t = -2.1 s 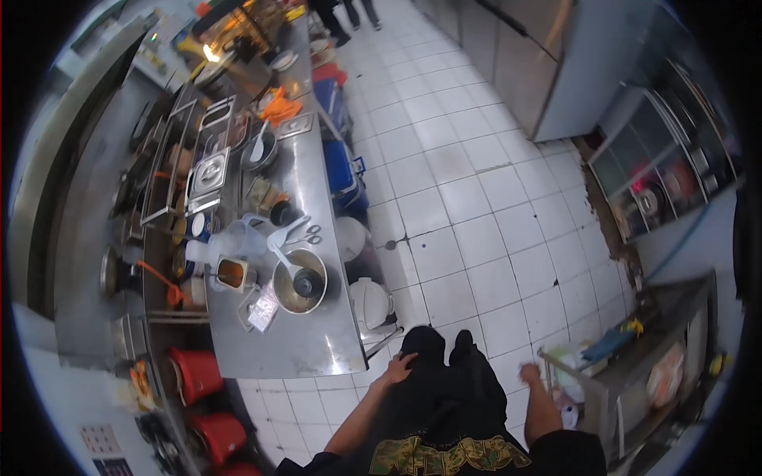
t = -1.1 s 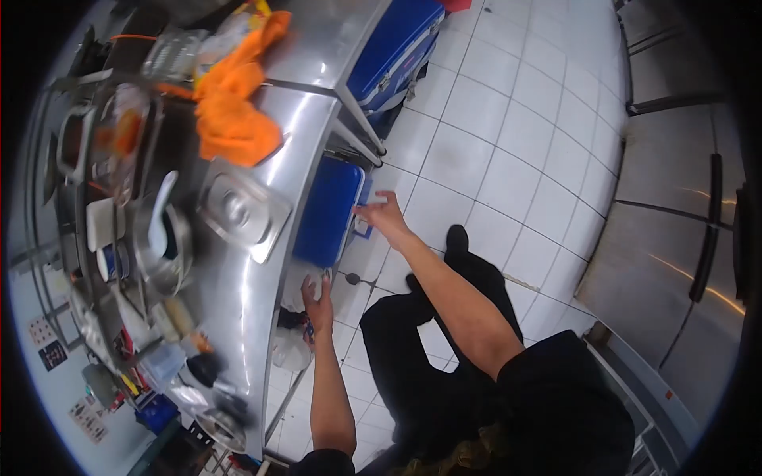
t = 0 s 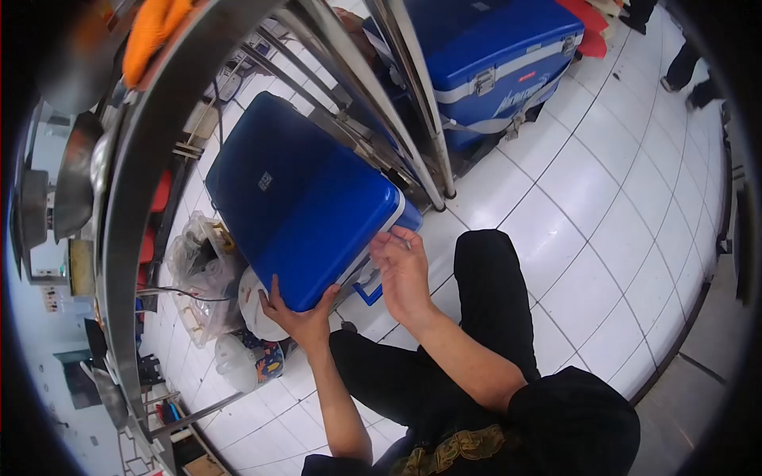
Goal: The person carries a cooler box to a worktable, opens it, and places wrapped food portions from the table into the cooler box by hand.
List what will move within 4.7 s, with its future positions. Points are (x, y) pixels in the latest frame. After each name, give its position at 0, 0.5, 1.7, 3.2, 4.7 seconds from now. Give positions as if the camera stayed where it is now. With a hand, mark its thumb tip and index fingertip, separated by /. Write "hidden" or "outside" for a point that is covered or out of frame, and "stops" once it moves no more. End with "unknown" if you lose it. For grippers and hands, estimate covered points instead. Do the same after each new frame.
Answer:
smaller blue cooler box with blue handle: (306, 205) (296, 227) (261, 255) (319, 210) (319, 210)
left hand: (337, 287)/(274, 277) (273, 310)/(267, 304) (260, 336)/(250, 334) (311, 283)/(292, 288) (310, 282)/(290, 286)
right hand: (385, 244)/(395, 229) (375, 242)/(375, 242) (404, 224)/(401, 186) (429, 103)/(407, 70) (474, 54)/(483, 74)

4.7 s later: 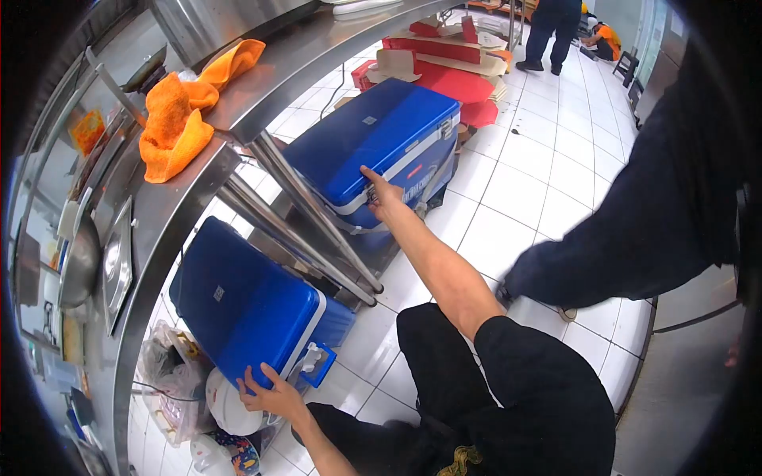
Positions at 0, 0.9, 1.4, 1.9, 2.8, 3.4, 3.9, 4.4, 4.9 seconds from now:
large blue cooler box with metal latches: (376, 145) (376, 145) (411, 138) (451, 136) (476, 120) (661, 221) hidden hidden hidden
left hand: (262, 367)/(248, 372) (299, 350)/(290, 355) (320, 154)/(311, 179) (324, 142)/(325, 165) (358, 173)/(375, 199) unknown
right hand: (363, 169)/(376, 181) (448, 164)/(449, 173) (438, 90)/(438, 103) (424, 95)/(430, 102) (520, 60)/(524, 76) (583, 55)/(579, 75) unknown

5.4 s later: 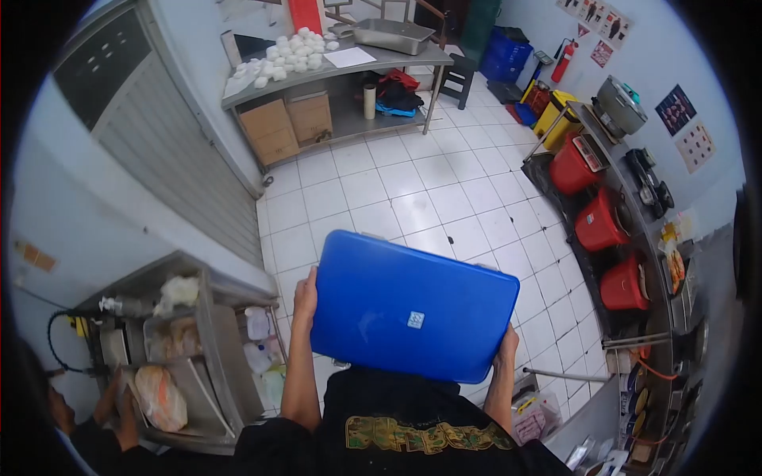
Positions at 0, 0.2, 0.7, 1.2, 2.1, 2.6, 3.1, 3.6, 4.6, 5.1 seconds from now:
large blue cooler box with metal latches: (414, 307) (422, 230) (405, 126) (379, 122) (382, 138) stops
left hand: (314, 269)/(324, 284) (327, 195)/(338, 213) (337, 114)/(344, 128) (324, 129)/(332, 141) (360, 129)/(355, 139) (403, 58)/(401, 64) (396, 28)/(394, 30) (399, 34)/(397, 35) (405, 39)/(398, 43) (402, 35)/(395, 44)
right hand: (507, 316)/(496, 316) (509, 239)/(498, 244) (476, 127)/(470, 132) (421, 106)/(420, 115) (427, 104)/(431, 105) (429, 33)/(432, 38) (412, 22)/(414, 16) (415, 35)/(413, 28) (414, 35)/(410, 31) (407, 28)/(408, 18)

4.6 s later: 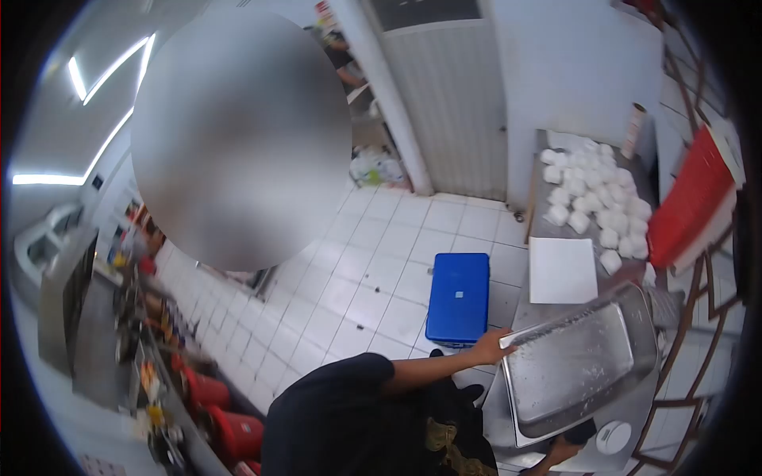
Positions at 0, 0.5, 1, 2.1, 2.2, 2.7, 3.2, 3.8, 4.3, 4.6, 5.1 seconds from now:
large stainless steel pan: (577, 361) (592, 349) (592, 349) (592, 349) (592, 349) (592, 349) (592, 349) (592, 349) (592, 349) (592, 349) (594, 365)
white digital kitchen scale: (613, 437) (613, 437) (613, 437) (613, 437) (613, 437) (613, 437) (613, 437) (613, 437) (620, 440) (620, 441) outside
black smartphone: (580, 432) (523, 379) (424, 287) (224, 224) (220, 223) hidden hidden hidden hidden hidden hidden
left hand: (514, 345)/(512, 329) (503, 322)/(496, 305) (304, 347)/(302, 347) unknown
right hand: (564, 428)/(585, 435) (588, 424)/(612, 441) (424, 299)/(448, 289) unknown

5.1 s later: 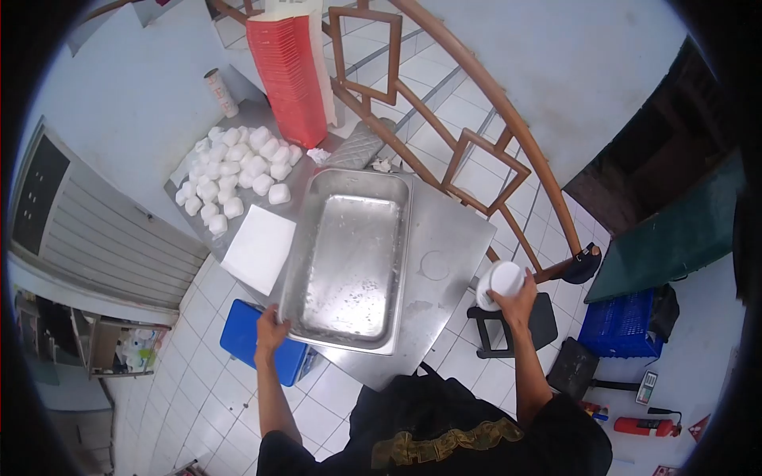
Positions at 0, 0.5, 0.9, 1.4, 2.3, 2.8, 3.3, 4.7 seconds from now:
large stainless steel pan: (350, 258) (407, 271) (416, 254) (427, 230) (451, 239) (454, 234) (453, 234) (406, 224)
white digital kitchen scale: (501, 284) (535, 333) (536, 342) (536, 351) (474, 351) (527, 331) (531, 320) hidden
left hand: (292, 321)/(283, 310) (400, 344)/(384, 345) (409, 311)/(403, 317) (435, 277)/(423, 283) (459, 275)/(463, 265) (456, 255)/(458, 253) (456, 242)/(451, 243) (321, 319)/(317, 316)
right hand: (492, 293)/(527, 269) (529, 339)/(566, 328) (532, 351)/(568, 341) (532, 363)/(566, 352) (480, 360)/(508, 341) (529, 323)/(547, 331) (519, 302)/(539, 304) (440, 269)/(430, 259)

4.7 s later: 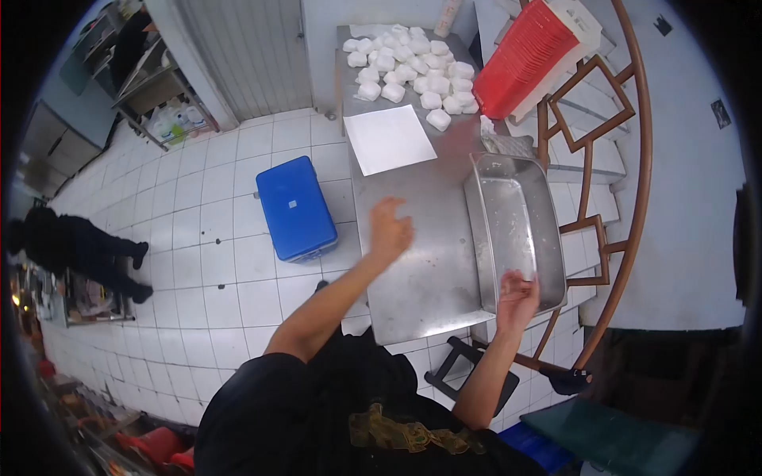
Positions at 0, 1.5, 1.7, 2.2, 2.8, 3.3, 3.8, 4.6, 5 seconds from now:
large blue cooler box with metal latches: (295, 209) (284, 189) (284, 187) (292, 198) (288, 201) (235, 247) (283, 328) (386, 282) (418, 248)
left hand: (409, 231)/(409, 226) (298, 199)/(291, 202) (318, 194)/(313, 192) (273, 220)/(263, 219) (263, 235)/(255, 232) (186, 268)/(179, 262) (216, 317)/(209, 299) (331, 294)/(325, 284) (382, 278)/(359, 239)
right hand: (538, 281)/(529, 269) (301, 174)/(314, 177) (302, 178)/(314, 164) (332, 182)/(343, 179) (316, 190)/(322, 184) (339, 227)/(351, 214) (592, 471)/(639, 383) (613, 377)/(626, 338) (640, 260)/(642, 226)

